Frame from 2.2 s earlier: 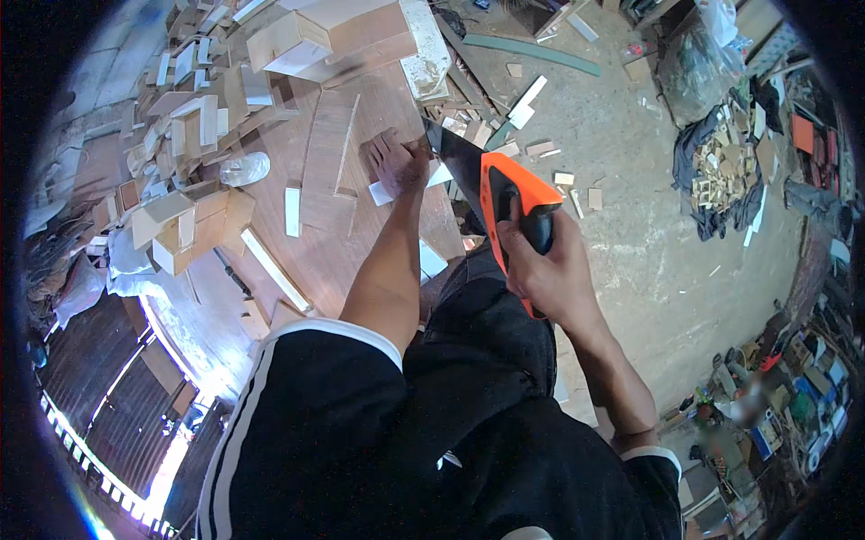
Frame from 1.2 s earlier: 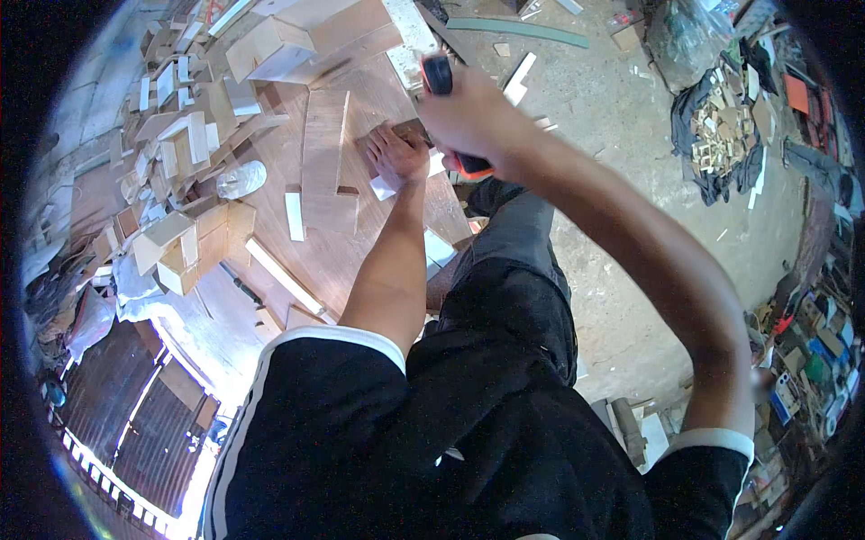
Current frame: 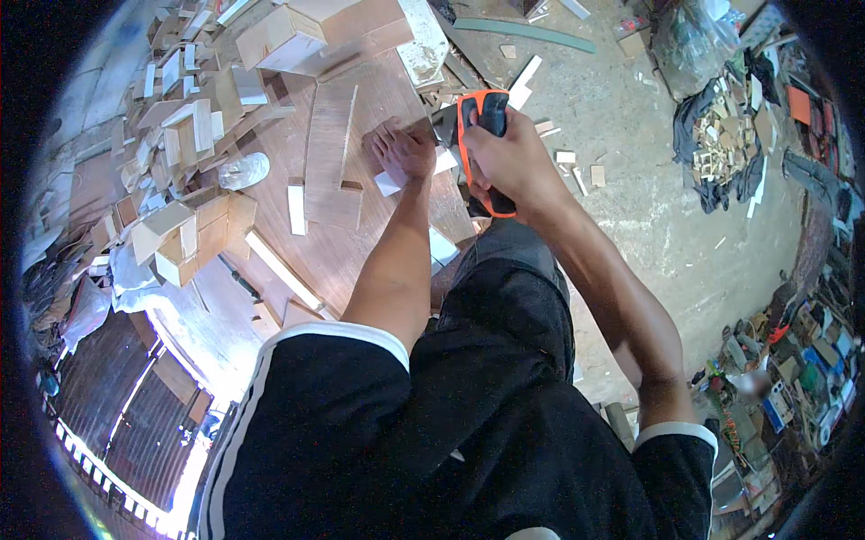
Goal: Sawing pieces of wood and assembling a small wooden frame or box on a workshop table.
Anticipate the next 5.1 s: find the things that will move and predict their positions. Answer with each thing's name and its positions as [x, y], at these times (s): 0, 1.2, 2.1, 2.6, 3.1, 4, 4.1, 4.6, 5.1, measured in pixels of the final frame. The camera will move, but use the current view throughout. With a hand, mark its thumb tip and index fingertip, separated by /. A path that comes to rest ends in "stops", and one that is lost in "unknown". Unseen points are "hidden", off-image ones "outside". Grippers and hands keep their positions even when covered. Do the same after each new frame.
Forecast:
hand saw with orange and black handle: [473, 142] [470, 121] [468, 104] [452, 100] [476, 148] [475, 140] [467, 135] [470, 114] [469, 104]
right hand: [464, 133]/[470, 138] [452, 117]/[460, 121] [446, 96]/[456, 92] [430, 91]/[437, 91] [466, 147]/[471, 148] [461, 131]/[470, 130] [456, 122]/[464, 122] [447, 110]/[453, 106] [445, 99]/[452, 96]

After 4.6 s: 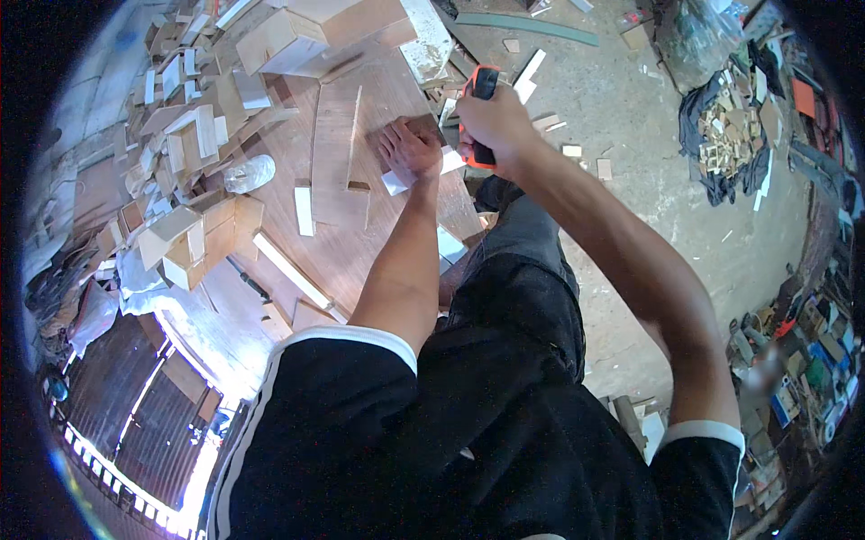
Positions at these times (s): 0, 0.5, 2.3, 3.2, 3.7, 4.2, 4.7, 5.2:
hand saw with orange and black handle: [476, 115] [475, 105] [420, 102] [450, 104] [454, 106] [453, 100] [475, 104] [475, 156]
right hand: [452, 111]/[458, 108] [450, 100]/[457, 98] [399, 103]/[409, 111] [438, 104]/[443, 110] [438, 108]/[443, 111] [434, 104]/[441, 109] [451, 103]/[458, 109] [478, 199]/[481, 195]

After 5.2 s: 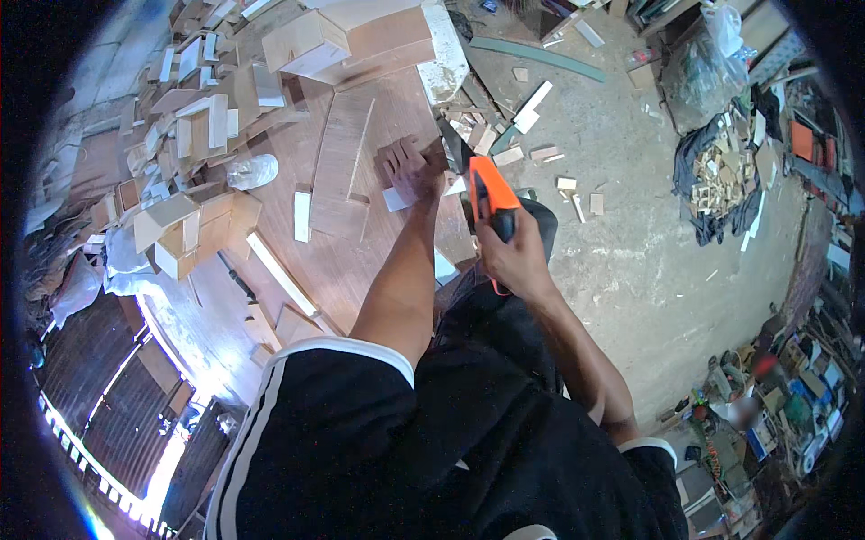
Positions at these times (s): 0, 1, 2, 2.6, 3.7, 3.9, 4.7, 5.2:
hand saw with orange and black handle: [482, 182] [476, 131] [474, 140] [461, 141] [476, 136] [474, 146] [497, 152] [509, 148]
notched wooden strip with one white face: [427, 190] [427, 190] [427, 190] [427, 190] [427, 190] [427, 190] [465, 182] [486, 219]
left hand: [430, 149]/[412, 138] [427, 152]/[414, 139] [430, 152]/[412, 137] [424, 154]/[413, 138] [429, 150]/[413, 136] [428, 150]/[412, 137] [421, 150]/[412, 142] [440, 200]/[439, 186]
right hand: [480, 223]/[484, 220] [457, 120]/[461, 121] [451, 131]/[458, 126] [448, 130]/[455, 128] [457, 132]/[464, 130] [451, 136]/[458, 132] [480, 170]/[492, 166] [500, 175]/[503, 164]

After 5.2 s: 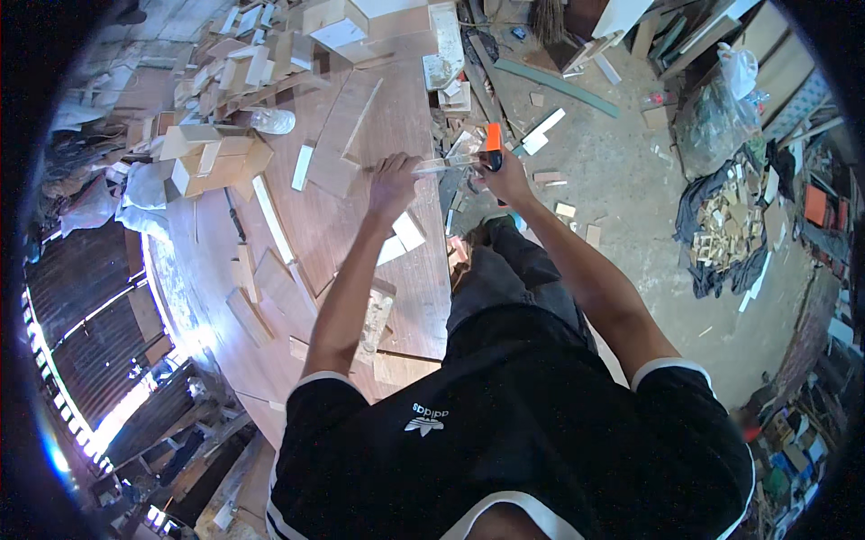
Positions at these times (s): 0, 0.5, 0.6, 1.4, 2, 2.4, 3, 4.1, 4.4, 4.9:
hand saw with orange and black handle: [492, 142] [562, 274] [564, 288] [522, 304] [527, 303] [546, 279] [565, 305] [470, 446] [393, 387] [357, 227]
notched wooden strip with one white face: [435, 166] [414, 311] [425, 406] [392, 528] [399, 486] [414, 488] [436, 521] [347, 430] [364, 417] [409, 423]
left hand: [420, 177]/[421, 165] [423, 223]/[417, 197] [438, 254]/[426, 215] [443, 335]/[419, 296] [460, 322]/[452, 287] [435, 310]/[428, 277] [429, 303]/[423, 280] [356, 347]/[345, 341] [354, 389]/[354, 383] [404, 399]/[406, 392]
right hand: [480, 165]/[485, 157] [570, 272]/[580, 276] [567, 288]/[578, 290] [520, 293]/[517, 266] [529, 288]/[543, 280] [551, 282]/[559, 264] [551, 305]/[558, 285] [533, 421]/[544, 401] [453, 383]/[441, 361] [442, 239]/[416, 233]

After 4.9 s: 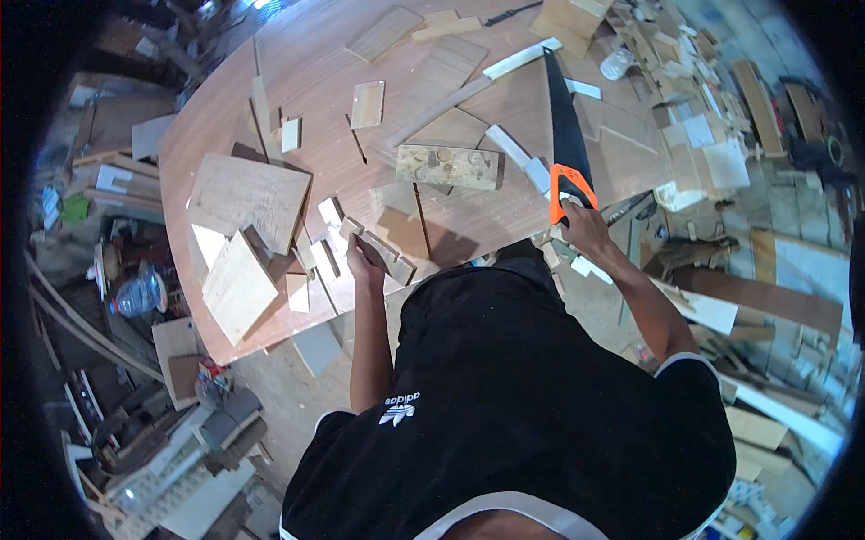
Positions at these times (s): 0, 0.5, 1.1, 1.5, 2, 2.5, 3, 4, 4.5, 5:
hand saw with orange and black handle: [569, 151] [567, 127] stops
notched wooden strip with one white face: [377, 251] [380, 263] [387, 259] [388, 263] [379, 245] [364, 243] [367, 235] [387, 226] stops
thick stained wooden block: [449, 166] [449, 166] [449, 166] [434, 168] [477, 165] [475, 184] [483, 171] stops
small white rectangular wood piece: [538, 175] [538, 175] [538, 175] [538, 175] [538, 175] [538, 175] [538, 175] [535, 167] [463, 211] [413, 198]
left hand: [349, 231]/[358, 230] [368, 281]/[367, 280] [377, 291]/[375, 292] [386, 291]/[376, 291] [375, 277]/[372, 278] [367, 269]/[367, 270] [377, 260]/[373, 263] [408, 252]/[395, 253] [395, 238]/[390, 250] [398, 237]/[391, 245]
right hand: [562, 223]/[561, 200] [564, 206]/[564, 186] [528, 184]/[530, 161] [482, 183]/[481, 146] [475, 208]/[510, 180] [482, 201]/[498, 197] [430, 222]/[429, 200] [536, 179]/[549, 161] [460, 223]/[470, 204] [418, 198]/[416, 187]

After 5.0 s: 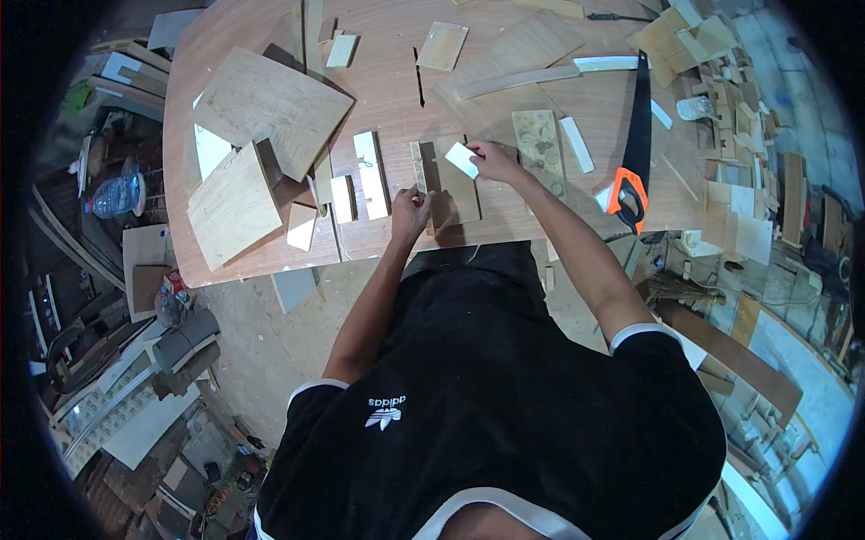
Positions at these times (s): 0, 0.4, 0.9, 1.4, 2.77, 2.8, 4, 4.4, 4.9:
small white rectangular wood piece: [464, 159] [459, 160] [438, 134] [438, 135] [432, 139] [432, 139] [440, 137] [451, 135] [447, 132]
left hand: [432, 194]/[421, 199] [434, 197]/[423, 200] [435, 196]/[422, 196] [429, 168]/[418, 163] [426, 161]/[413, 151] [426, 161]/[413, 152] [432, 160]/[429, 131] [438, 153]/[451, 132] [446, 147]/[444, 124]
right hand: [466, 160]/[465, 148] [468, 179]/[464, 148] [449, 150]/[449, 139] [446, 146]/[443, 137] [444, 149]/[439, 140] [445, 149]/[438, 140] [565, 149]/[574, 133] [572, 160]/[585, 144] [574, 160]/[589, 145]

